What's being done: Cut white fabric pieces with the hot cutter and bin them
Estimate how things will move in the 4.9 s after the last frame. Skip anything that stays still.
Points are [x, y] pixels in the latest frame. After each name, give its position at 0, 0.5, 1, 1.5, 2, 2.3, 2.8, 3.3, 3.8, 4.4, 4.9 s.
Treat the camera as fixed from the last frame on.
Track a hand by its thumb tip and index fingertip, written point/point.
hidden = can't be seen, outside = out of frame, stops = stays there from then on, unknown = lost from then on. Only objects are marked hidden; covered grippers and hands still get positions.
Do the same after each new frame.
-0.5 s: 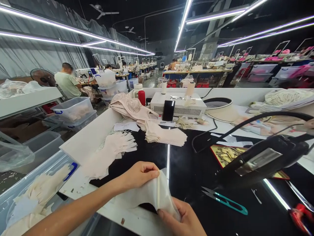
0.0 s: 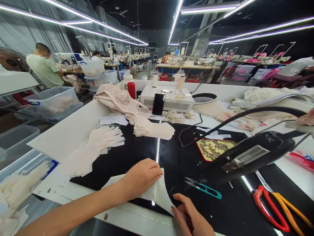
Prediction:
white fabric piece: [150, 192] [145, 190] [140, 188] [139, 188] stops
black hot cutter: [245, 159] [245, 159] [230, 151] [219, 145] [216, 147] [217, 147] stops
left hand: [160, 175]/[162, 177] [161, 186]/[164, 188] [161, 186]/[165, 191] [169, 186]/[170, 190] [168, 185]/[169, 188] [164, 186]/[168, 191] [167, 187]/[171, 188] [167, 186]/[171, 185] [168, 187]/[171, 187] [166, 185]/[170, 185] [167, 186]/[170, 185]

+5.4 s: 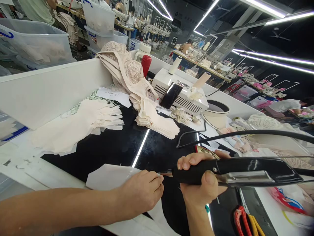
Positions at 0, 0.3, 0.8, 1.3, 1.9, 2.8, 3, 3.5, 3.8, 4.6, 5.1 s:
white fabric piece: [125, 179] [122, 175] [122, 168] [127, 167] [127, 164] [126, 164] [127, 164] [125, 163] [122, 164] stops
black hot cutter: [233, 172] [253, 178] [277, 215] [256, 202] [265, 205] [271, 215] [268, 213] [268, 217] [272, 219] [247, 196] [259, 205]
left hand: [158, 187]/[161, 185] [153, 178]/[158, 181] [158, 178]/[162, 184] [168, 195]/[166, 196] [162, 190]/[163, 192] [164, 191]/[165, 192] [164, 191]/[164, 191] [156, 182]/[157, 187] [157, 183]/[157, 188] [156, 183]/[151, 187] [155, 182]/[151, 188]
right hand: [205, 167]/[217, 153] [222, 175]/[232, 158] [241, 204]/[249, 183] [223, 194]/[236, 179] [228, 196]/[242, 180] [236, 209]/[242, 187] [229, 203]/[239, 186] [231, 209]/[240, 186] [233, 208]/[243, 187] [210, 184]/[223, 171] [222, 191]/[236, 178]

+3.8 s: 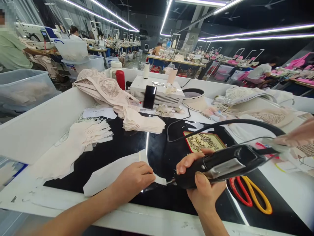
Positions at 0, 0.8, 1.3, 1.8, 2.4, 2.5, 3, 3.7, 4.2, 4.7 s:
white fabric piece: [119, 170] [120, 173] [121, 172] [120, 171] [120, 171] [120, 171] [120, 171] [141, 177] [131, 187] [127, 185]
black hot cutter: [220, 166] [202, 156] [210, 159] [210, 163] [214, 166] [216, 167] [215, 165] [201, 148] [194, 142] [184, 141]
left hand: [154, 177]/[155, 181] [155, 177]/[151, 183] [153, 177]/[151, 183] [153, 177]/[151, 183] [153, 177]/[152, 183] [152, 177]/[152, 183] [155, 178]/[154, 182] [137, 183]/[140, 187] [147, 184]/[153, 172] [143, 184]/[147, 173]
right hand: [196, 169]/[202, 152] [178, 157]/[188, 144] [186, 159]/[197, 147] [185, 165]/[195, 149] [189, 167]/[198, 151] [191, 168]/[200, 153] [189, 164]/[198, 152] [181, 148]/[191, 137] [174, 146]/[183, 141] [165, 146]/[173, 140]

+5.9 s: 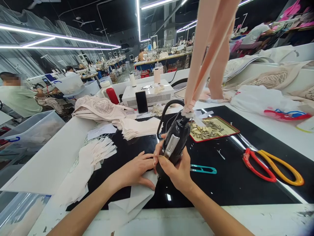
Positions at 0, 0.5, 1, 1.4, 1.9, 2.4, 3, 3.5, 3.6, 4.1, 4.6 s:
white fabric piece: [139, 195] [138, 195] [138, 195] [137, 195] [136, 196] [135, 197] [143, 191] [146, 187] [145, 186] [144, 190] [141, 191]
black hot cutter: [174, 142] [174, 148] [173, 148] [172, 148] [171, 148] [171, 144] [172, 140] [175, 146] [176, 145] [187, 148] [192, 150]
left hand: [156, 190]/[158, 176] [156, 190]/[165, 169] [156, 190]/[166, 168] [153, 192]/[160, 169] [152, 192]/[158, 182] [154, 192]/[157, 183] [144, 185]/[147, 186] [138, 186]/[149, 189] [138, 183]/[149, 185] [147, 171]/[150, 171] [144, 172]/[149, 172]
right hand: [155, 153]/[162, 141] [154, 160]/[161, 144] [153, 161]/[161, 144] stops

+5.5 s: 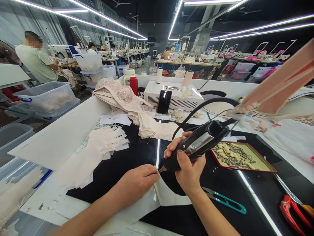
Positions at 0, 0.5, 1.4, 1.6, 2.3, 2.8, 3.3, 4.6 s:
white fabric piece: [149, 199] [148, 198] [148, 198] [148, 198] [152, 199] [151, 200] [151, 200] [145, 187]
black hot cutter: [196, 144] [197, 144] [204, 151] [210, 154] [208, 159] [205, 159] [208, 161] [250, 182]
left hand: [154, 179]/[161, 179] [154, 179]/[161, 179] [155, 180]/[160, 181] [156, 181]/[160, 181] [159, 189]/[163, 188] [159, 190]/[164, 189] [158, 189]/[163, 189] [167, 205]/[173, 205]
right hand: [175, 147]/[183, 137] [175, 149]/[183, 138] [181, 155]/[188, 144] [186, 158]/[193, 145] [187, 164]/[195, 149] [186, 164]/[193, 150] [187, 166]/[196, 152] [217, 189]/[224, 169]

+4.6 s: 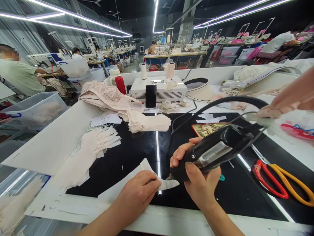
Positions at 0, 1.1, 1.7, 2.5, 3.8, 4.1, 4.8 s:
white fabric piece: [137, 175] [137, 176] [136, 176] [135, 175] [146, 187] [142, 180] [146, 120]
black hot cutter: [212, 151] [207, 155] [199, 152] [194, 147] [239, 129] stops
left hand: [157, 186]/[163, 186] [152, 188]/[163, 186] [151, 187]/[164, 185] [153, 187]/[164, 185] [154, 176]/[154, 179] [148, 159]/[149, 163] [133, 107]/[132, 107]
right hand: [184, 160]/[191, 144] [180, 164]/[187, 147] [175, 160]/[182, 145] [170, 154]/[177, 141] [202, 176]/[203, 173] [151, 177]/[146, 178] [157, 114]/[157, 115]

